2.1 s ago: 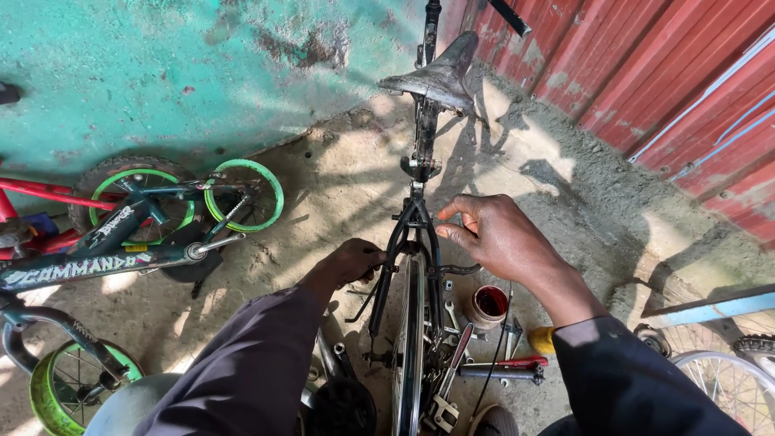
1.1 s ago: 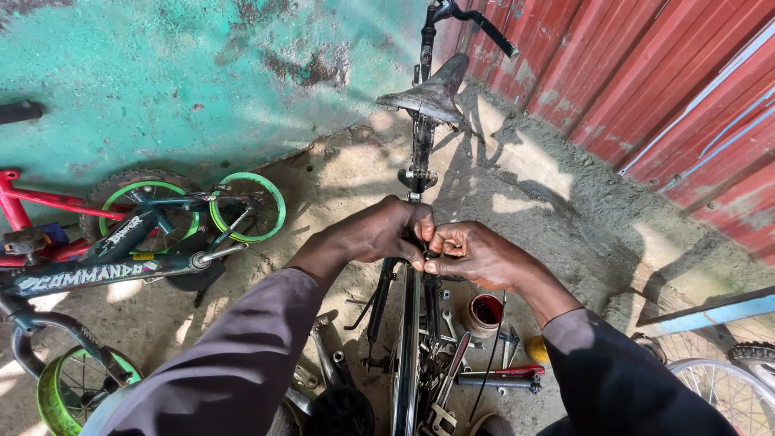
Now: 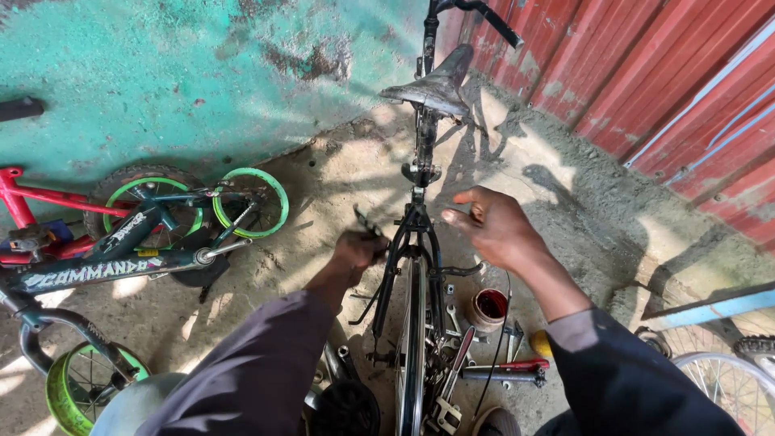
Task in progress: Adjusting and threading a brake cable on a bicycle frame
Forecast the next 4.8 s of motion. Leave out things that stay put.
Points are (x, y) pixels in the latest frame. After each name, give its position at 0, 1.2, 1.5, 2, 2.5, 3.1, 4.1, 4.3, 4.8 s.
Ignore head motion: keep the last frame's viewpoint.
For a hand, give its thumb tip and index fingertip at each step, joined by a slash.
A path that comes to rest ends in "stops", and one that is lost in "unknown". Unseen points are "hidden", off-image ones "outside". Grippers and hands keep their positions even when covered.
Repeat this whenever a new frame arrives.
black V-brake arm: (369, 226) (364, 257) (363, 261) (362, 261) (370, 256) (373, 241) (351, 261) (348, 269) (350, 255)
left hand: (385, 238)/(381, 242) (386, 259)/(386, 268) (389, 262)/(388, 272) (386, 267)/(386, 276) (393, 265)/(388, 270) (392, 259)/(385, 233) (391, 277)/(394, 258) (392, 273)/(394, 255) (389, 266)/(390, 268)
right hand: (449, 218)/(457, 204) (443, 224)/(440, 213) (439, 235)/(435, 223) (440, 235)/(435, 222) (434, 233)/(430, 222) (435, 227)/(433, 214) (446, 234)/(443, 218) (448, 231)/(441, 217) (452, 236)/(445, 227)

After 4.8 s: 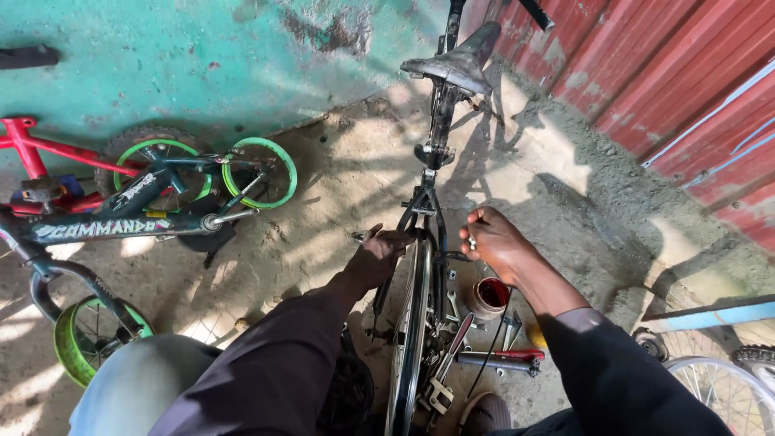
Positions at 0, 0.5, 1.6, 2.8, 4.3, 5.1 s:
black bicycle frame with saddle and rear wheel: (426, 189) (426, 189) (429, 193) (416, 188) (445, 195) (461, 192)
black V-brake arm: (364, 236) (402, 231) hidden hidden hidden hidden
small silver bolt: (472, 242) (426, 231) (446, 200) (446, 244) hidden hidden
left hand: (404, 251)/(404, 253) (408, 225)/(413, 226) (405, 255)/(393, 254) (374, 250)/(382, 246) (419, 254)/(396, 259) (433, 260)/(427, 249)
right hand: (473, 228)/(467, 218) (428, 225)/(425, 226) (450, 191)/(445, 193) (447, 235)/(442, 235) (461, 308)/(451, 317) (466, 312)/(457, 315)

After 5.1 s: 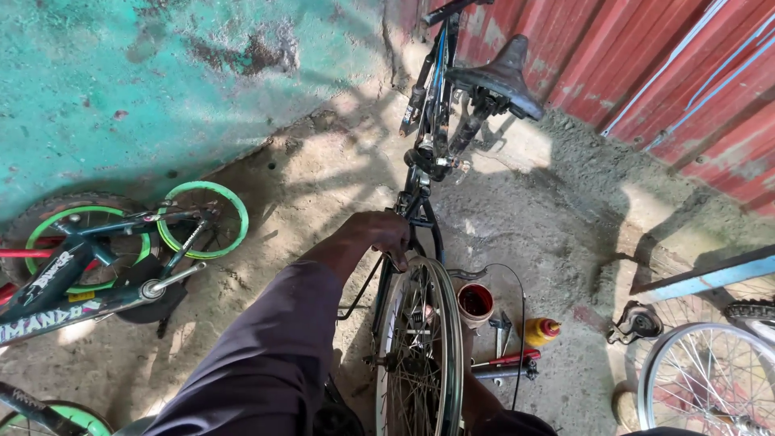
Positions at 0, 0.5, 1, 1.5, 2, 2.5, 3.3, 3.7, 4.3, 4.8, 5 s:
black bicycle frame with saddle and rear wheel: (417, 190) (408, 196) (405, 196) (403, 195) (399, 201) (393, 200) (393, 190) (393, 183) (397, 186) stops
left hand: (402, 268)/(394, 257) (386, 270)/(374, 256) (387, 273)/(388, 247) (376, 285)/(377, 266) (369, 281)/(352, 279) (362, 253)/(367, 279) (359, 273)/(362, 291) (344, 284)/(341, 300) (318, 292)/(307, 306) (349, 257)/(331, 270) (347, 251)/(326, 263)
right hand: (447, 313)/(439, 316) (435, 319)/(425, 323) (418, 309)/(418, 318) (417, 307)/(418, 319) (412, 307)/(416, 319) (404, 304)/(409, 331) (402, 306)/(401, 329) stops

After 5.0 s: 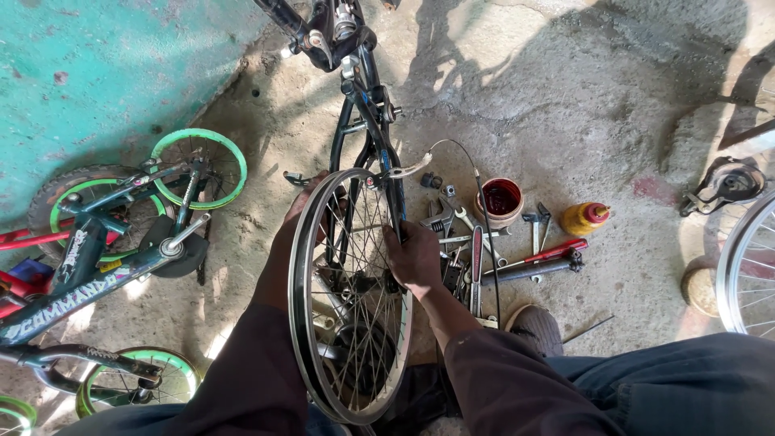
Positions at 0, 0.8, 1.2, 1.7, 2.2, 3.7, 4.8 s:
left hand: (321, 180)/(305, 197) (340, 210)/(336, 188) (338, 208)/(337, 191) (338, 210)/(331, 195) (336, 210)/(328, 196) (359, 187)/(354, 167) (356, 220)/(353, 230)
right hand: (387, 228)/(391, 250) (382, 222)/(395, 237) (405, 232)/(404, 229) (385, 235)/(388, 249) (408, 235)/(397, 231) (417, 223)/(419, 245) (405, 222)/(414, 237)

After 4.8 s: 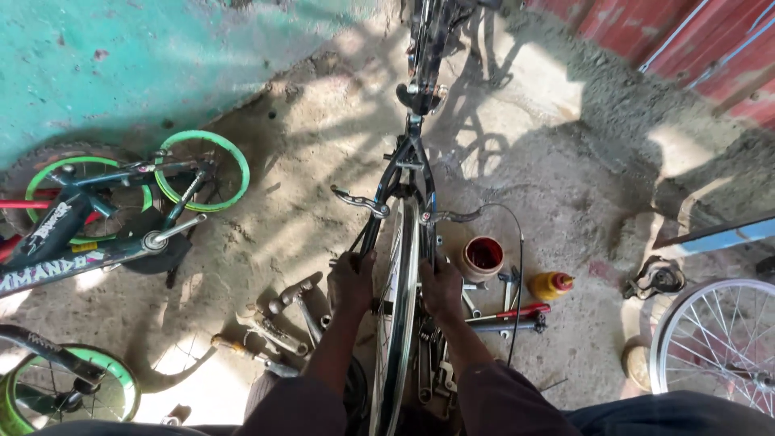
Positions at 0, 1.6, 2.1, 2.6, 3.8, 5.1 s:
black bicycle frame with saddle and rear wheel: (411, 137) hidden hidden (381, 126) (375, 134) (371, 137)

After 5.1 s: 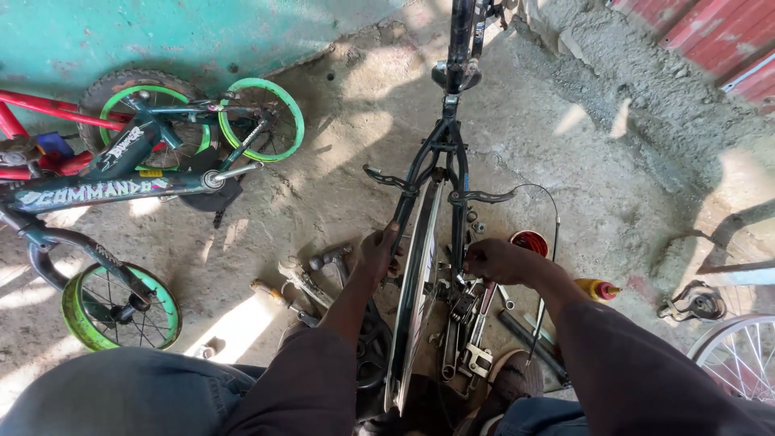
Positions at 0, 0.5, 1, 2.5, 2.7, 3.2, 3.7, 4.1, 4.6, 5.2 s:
black bicycle frame with saddle and rear wheel: (448, 121) (448, 121) (449, 123) (446, 117) (446, 113) (451, 111) (453, 112) (453, 112) (453, 112) (445, 98)
black V-brake arm: (389, 180) (389, 180) (389, 180) (389, 180) (389, 180) (389, 180) (389, 180) (389, 180) (397, 172) (407, 162)
small silver bolt: hidden hidden hidden hidden hidden hidden hidden (475, 176) (443, 146) (414, 151)
left hand: (393, 225)/(397, 241) (396, 225)/(400, 244) (395, 224)/(399, 245) (376, 231)/(396, 247) (375, 230)/(393, 246) (381, 230)/(394, 245) (350, 243)/(359, 251) (369, 161)/(375, 158) (439, 154)/(436, 133) (419, 155)/(421, 138)
right hand: (467, 265)/(470, 267) (456, 269)/(470, 272) (458, 268)/(470, 274) (459, 270)/(472, 275) (460, 269)/(470, 273) (489, 181)/(503, 201) (476, 254)/(475, 264) (479, 189)/(481, 191) (449, 149)/(450, 140) (431, 147)/(432, 139)

